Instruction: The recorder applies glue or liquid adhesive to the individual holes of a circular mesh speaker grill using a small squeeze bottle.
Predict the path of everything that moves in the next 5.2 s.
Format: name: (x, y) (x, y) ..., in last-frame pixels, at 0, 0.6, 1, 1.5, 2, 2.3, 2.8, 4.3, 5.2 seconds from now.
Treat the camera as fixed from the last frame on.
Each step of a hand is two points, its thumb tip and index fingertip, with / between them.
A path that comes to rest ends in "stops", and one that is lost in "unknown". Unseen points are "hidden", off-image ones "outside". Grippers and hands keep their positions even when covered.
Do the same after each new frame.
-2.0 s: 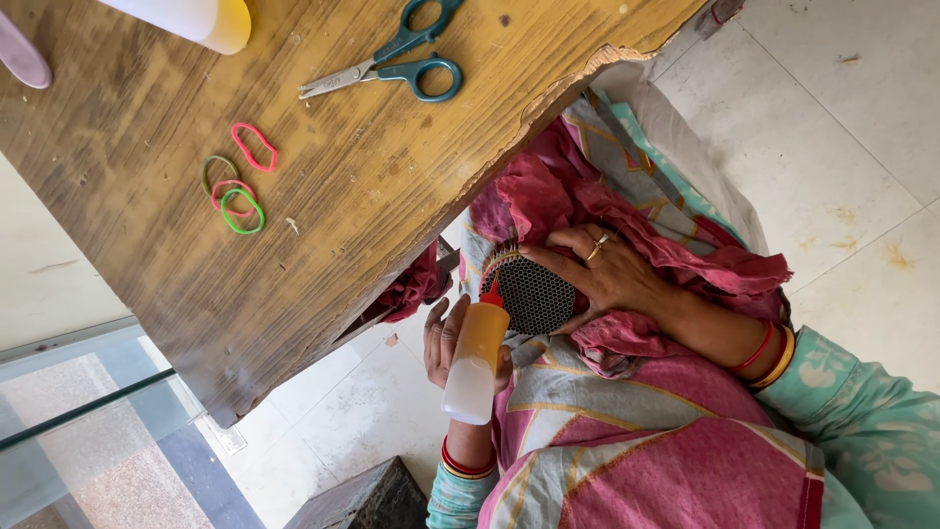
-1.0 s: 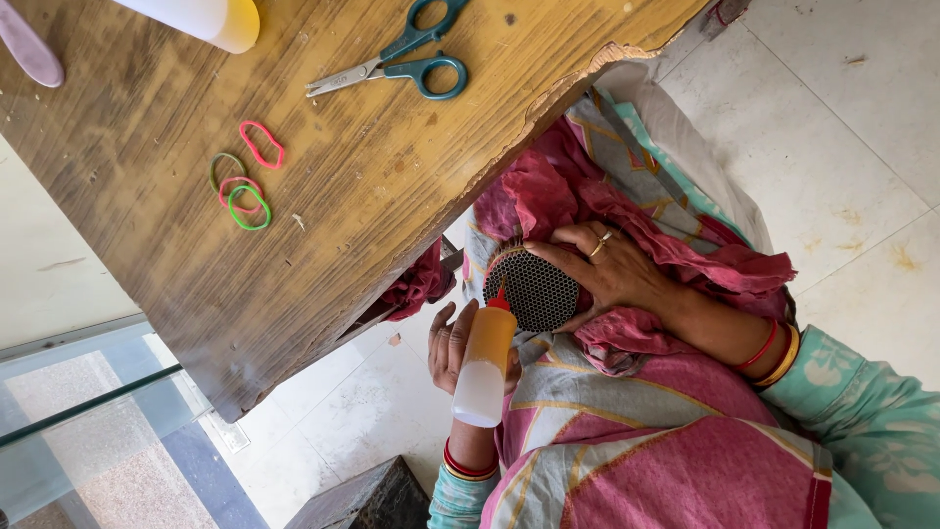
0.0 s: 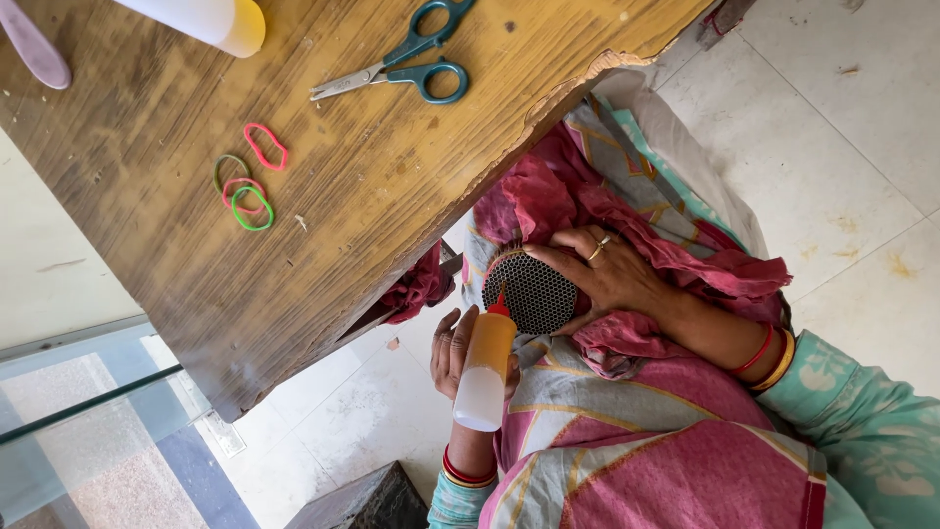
squeeze bottle with red nozzle: (485, 369) (487, 372) (486, 377) (488, 370) (484, 378) (487, 380) (485, 386) (469, 396) (489, 393)
left hand: (515, 347)/(478, 312) (514, 349)/(477, 315) (517, 355)/(483, 321) (517, 346)/(479, 313) (513, 357)/(479, 322) (513, 354)/(474, 321) (511, 359)/(479, 330) (491, 378)/(468, 340) (521, 372)/(481, 336)

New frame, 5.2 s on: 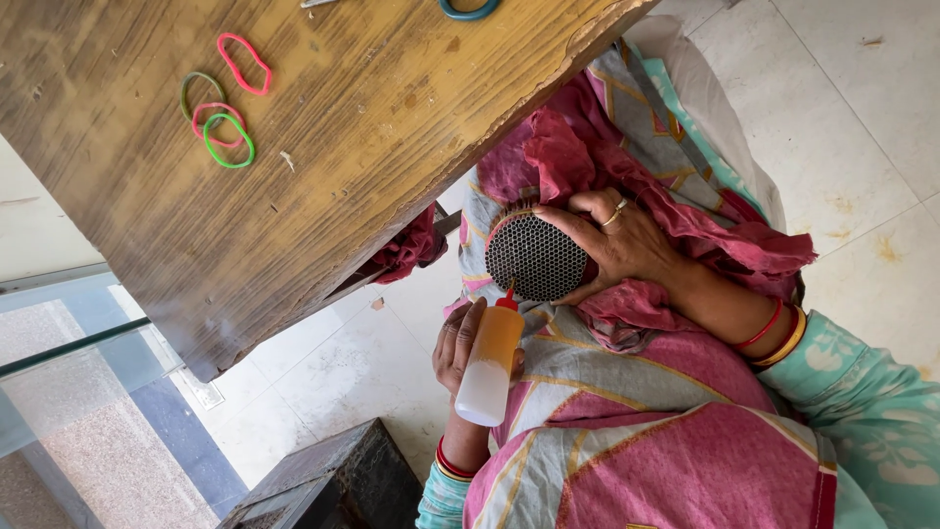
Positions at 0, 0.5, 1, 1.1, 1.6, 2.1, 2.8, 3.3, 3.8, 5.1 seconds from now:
left hand: (524, 342)/(482, 302) (525, 345)/(480, 305) (531, 346)/(485, 305) (532, 348)/(485, 305) (532, 358)/(486, 312) (512, 353)/(476, 311) (522, 347)/(479, 306) (520, 343)/(481, 304) (523, 349)/(479, 307) (527, 366)/(485, 318)

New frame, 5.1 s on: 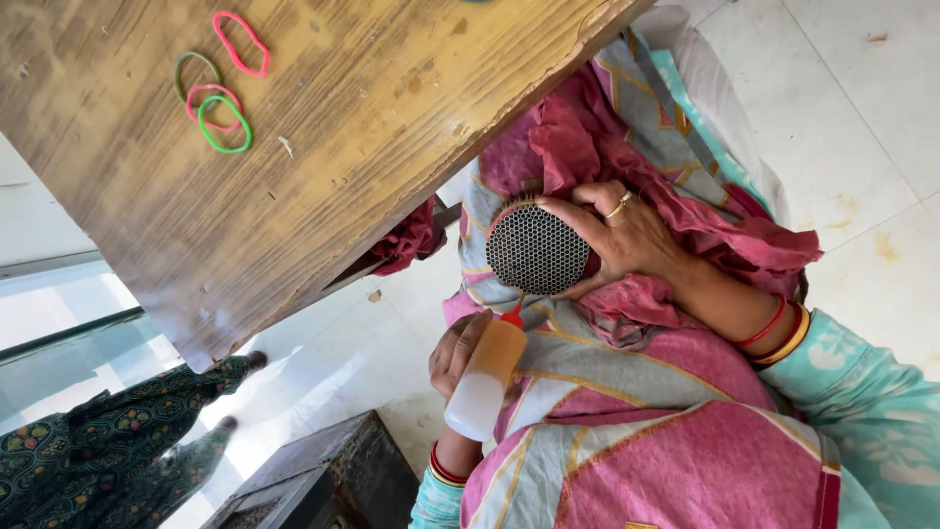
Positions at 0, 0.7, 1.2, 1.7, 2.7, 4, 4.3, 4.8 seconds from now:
squeeze bottle with red nozzle: (486, 376) (462, 326) (480, 312) (480, 318) (483, 320) (482, 330) stops
left hand: (526, 362)/(484, 313) (497, 311)/(465, 263) (517, 292)/(471, 249) (519, 304)/(478, 260) (521, 297)/(479, 258) (516, 306)/(474, 264) (511, 307)/(473, 266) (512, 312)/(476, 273)

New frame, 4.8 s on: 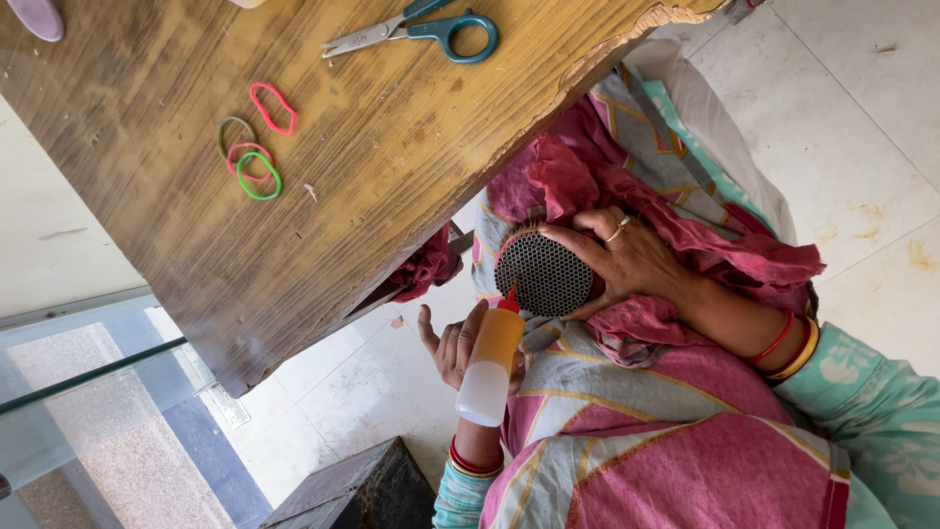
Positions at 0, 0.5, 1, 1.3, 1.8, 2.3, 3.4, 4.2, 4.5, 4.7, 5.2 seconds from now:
squeeze bottle with red nozzle: (491, 364) (491, 369) (490, 370) (488, 372) (490, 374) (487, 384) (473, 381) (477, 343) (479, 338) (482, 345) (484, 345)
left hand: (517, 340)/(483, 303) (519, 341)/(484, 307) (517, 344)/(482, 309) (517, 346)/(478, 310) (521, 350)/(481, 311) (513, 362)/(481, 321) (495, 363)/(474, 316) (509, 326)/(470, 285) (509, 317)/(470, 281) (512, 327)/(472, 286) (515, 325)/(476, 291)

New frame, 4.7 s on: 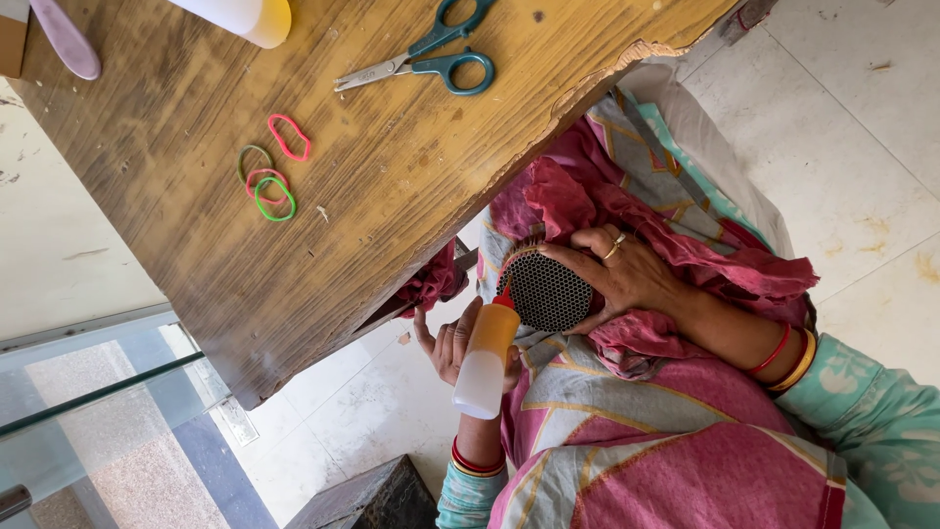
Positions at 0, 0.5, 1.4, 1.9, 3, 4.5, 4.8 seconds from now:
squeeze bottle with red nozzle: (486, 359) (489, 359) (488, 366) (488, 368) (486, 371) (488, 378) (490, 378)
left hand: (516, 341)/(477, 302) (518, 339)/(481, 306) (516, 341)/(480, 309) (512, 341)/(480, 310) (509, 347)/(482, 313) (511, 359)/(479, 319) (516, 363)/(482, 321)

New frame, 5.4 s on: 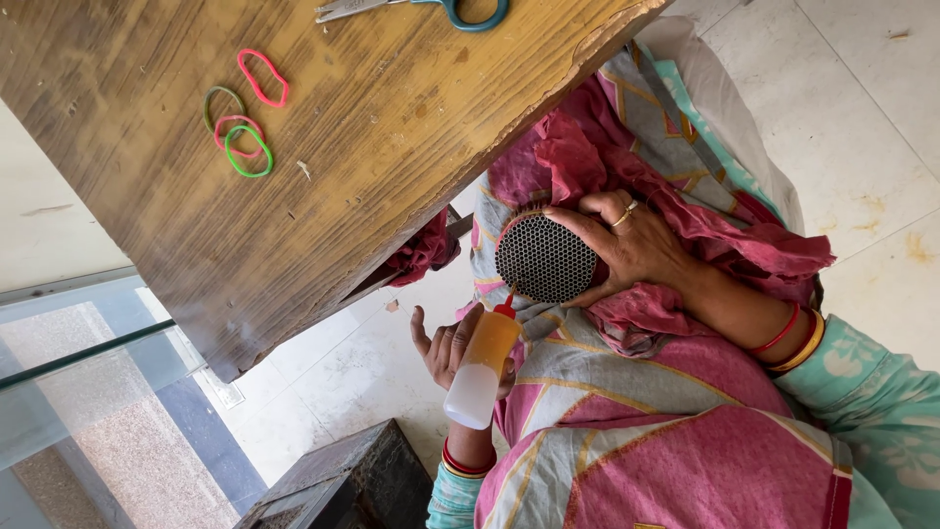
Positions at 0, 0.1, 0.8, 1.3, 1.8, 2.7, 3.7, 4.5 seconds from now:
squeeze bottle with red nozzle: (483, 367) (479, 370) (483, 374) (476, 331) (478, 332) (477, 336) (480, 342) (480, 346)
left hand: (509, 348)/(477, 305) (503, 349)/(475, 307) (507, 354)/(481, 311) (511, 314)/(470, 272) (511, 312)/(472, 277) (502, 307)/(470, 276) (510, 317)/(474, 281) (507, 318)/(474, 284)

